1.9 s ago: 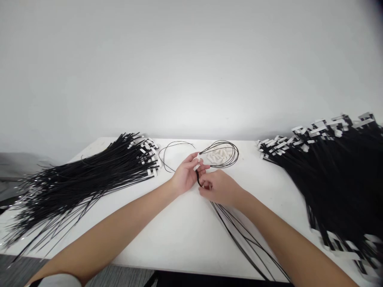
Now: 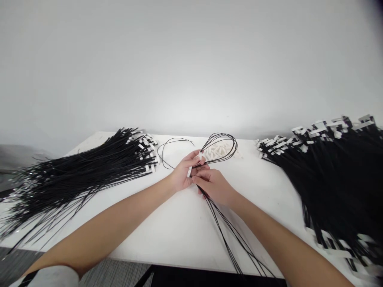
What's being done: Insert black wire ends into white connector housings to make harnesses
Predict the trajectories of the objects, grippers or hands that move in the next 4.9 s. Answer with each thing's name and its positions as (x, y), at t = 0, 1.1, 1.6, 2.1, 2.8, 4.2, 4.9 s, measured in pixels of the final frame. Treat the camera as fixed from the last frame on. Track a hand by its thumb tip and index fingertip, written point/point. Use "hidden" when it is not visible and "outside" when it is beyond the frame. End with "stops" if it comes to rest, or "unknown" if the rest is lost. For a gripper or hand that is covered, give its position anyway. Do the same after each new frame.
black wire harness with white connectors: (208, 163) (208, 164) (209, 167) (205, 168) (210, 170) stops
right hand: (195, 178)/(199, 188) (199, 176)/(200, 177) (194, 189)/(196, 187) (216, 176)/(207, 170) (240, 141)/(235, 132) (213, 160)/(213, 169) (211, 163)/(210, 170)

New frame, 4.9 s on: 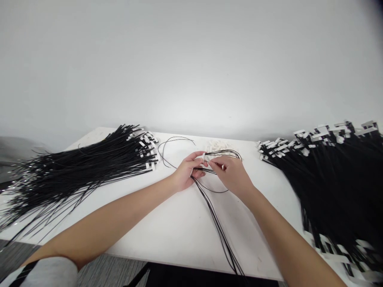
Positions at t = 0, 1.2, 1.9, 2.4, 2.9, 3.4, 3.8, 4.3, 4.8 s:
right hand: (213, 163)/(211, 170) (200, 183)/(206, 189) (200, 176)/(202, 179) (243, 144)/(233, 144) (267, 133)/(262, 131) (218, 162)/(225, 172) (219, 165)/(223, 174) (219, 167)/(221, 174) (218, 168)/(222, 176)

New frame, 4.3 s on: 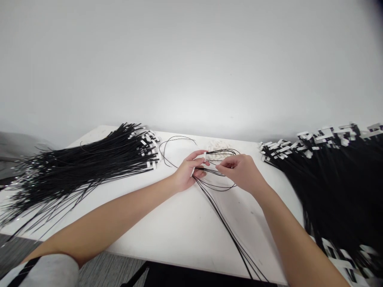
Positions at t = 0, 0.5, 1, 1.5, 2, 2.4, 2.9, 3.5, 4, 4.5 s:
right hand: (221, 167)/(222, 175) (219, 168)/(224, 176) (222, 166)/(224, 175) (220, 164)/(219, 171) (219, 163)/(218, 170) (218, 164)/(218, 170) (214, 165)/(214, 170) (218, 161)/(218, 156) (209, 187)/(216, 195) (206, 183)/(207, 189)

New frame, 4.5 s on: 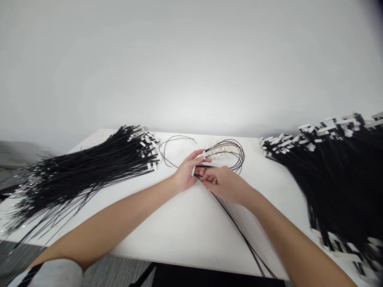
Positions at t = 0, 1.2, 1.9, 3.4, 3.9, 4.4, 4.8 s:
right hand: (207, 182)/(209, 188) (233, 144)/(226, 143) (232, 150)/(230, 150) (224, 158)/(221, 158) (222, 161)/(221, 165) (220, 162)/(220, 168) (218, 162)/(215, 164)

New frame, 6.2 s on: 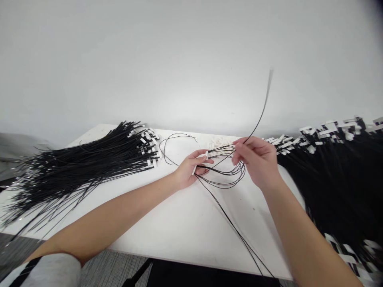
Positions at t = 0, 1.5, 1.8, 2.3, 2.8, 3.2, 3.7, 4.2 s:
right hand: (238, 146)/(236, 148) (226, 162)/(230, 167) (228, 163)/(229, 167) (228, 163)/(229, 169) (228, 163)/(229, 169) (226, 161)/(228, 168) (221, 162)/(222, 169) (221, 162)/(225, 169)

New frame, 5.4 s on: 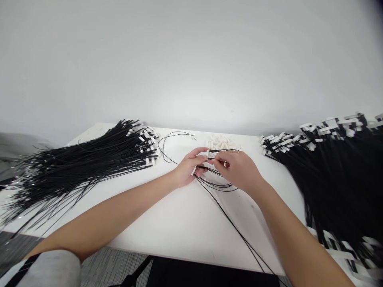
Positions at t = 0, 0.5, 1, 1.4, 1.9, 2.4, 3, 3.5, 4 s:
right hand: (219, 160)/(222, 167) (211, 178)/(217, 187) (208, 183)/(217, 191) (208, 178)/(210, 186) (209, 180)/(210, 181) (236, 145)/(226, 146) (273, 123)/(263, 123) (222, 158)/(222, 163) (223, 157)/(223, 162)

